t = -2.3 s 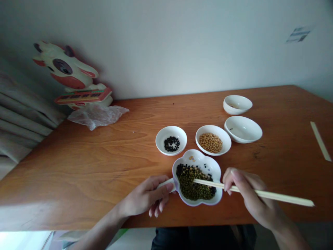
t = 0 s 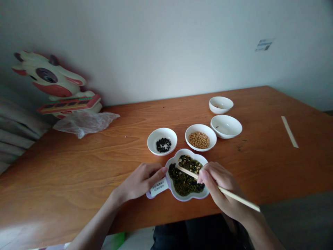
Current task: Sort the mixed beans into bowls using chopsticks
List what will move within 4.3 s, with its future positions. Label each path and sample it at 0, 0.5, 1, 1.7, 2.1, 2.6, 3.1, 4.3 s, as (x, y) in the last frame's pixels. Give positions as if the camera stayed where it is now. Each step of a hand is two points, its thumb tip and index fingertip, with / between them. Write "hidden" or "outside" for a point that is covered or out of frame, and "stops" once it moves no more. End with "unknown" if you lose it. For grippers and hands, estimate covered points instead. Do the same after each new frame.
pair of wooden chopsticks: (214, 186) (219, 168) (226, 174) (247, 189) (227, 186) (219, 180) (225, 178) hidden
left hand: (168, 171)/(162, 183) (171, 170)/(164, 176) (172, 166)/(164, 173) (170, 166)/(162, 174) (169, 168)/(162, 175) stops
right hand: (204, 174)/(206, 186) (210, 157)/(204, 165) (218, 162)/(215, 175) (237, 173)/(227, 183) (230, 176)/(220, 188) (226, 170)/(215, 185) (254, 175)/(225, 184) unknown

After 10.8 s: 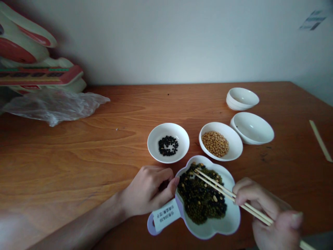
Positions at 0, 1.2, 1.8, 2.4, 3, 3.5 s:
pair of wooden chopsticks: (253, 211) (261, 214) (255, 225) (262, 225) (263, 223) (289, 188)
right hand: (303, 220)/(239, 211) (296, 213)/(235, 206) (274, 227)/(227, 214) (299, 228)/(232, 211) (312, 229)/(239, 216) outside/(276, 182)

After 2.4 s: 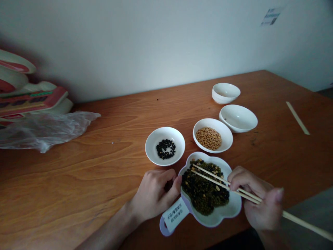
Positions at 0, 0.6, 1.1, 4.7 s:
pair of wooden chopsticks: (258, 201) (259, 199) (275, 164) hidden
right hand: (285, 195)/(233, 195) (295, 193)/(239, 199) outside/(265, 162) unknown

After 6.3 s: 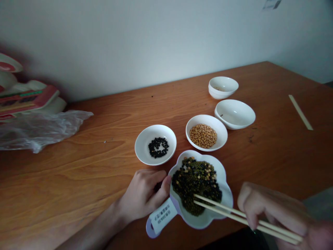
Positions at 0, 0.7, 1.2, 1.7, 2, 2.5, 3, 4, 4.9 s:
pair of wooden chopsticks: (261, 226) (260, 215) (257, 216) (260, 224) (259, 224) (269, 198) (279, 171) (226, 210) (225, 210)
right hand: outside/(255, 233) (324, 212)/(256, 225) (314, 216)/(249, 223) (332, 240)/(257, 230) (312, 238)/(253, 231) unknown

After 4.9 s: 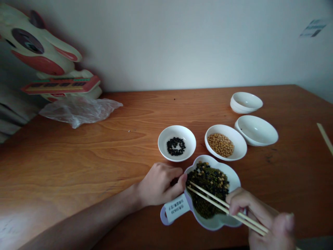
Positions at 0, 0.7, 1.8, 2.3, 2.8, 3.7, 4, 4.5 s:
pair of wooden chopsticks: (240, 217) (244, 219) (248, 222) (265, 218) (279, 214) (277, 214) stops
right hand: (293, 221)/(235, 223) (289, 218)/(238, 226) (266, 208)/(235, 224) unknown

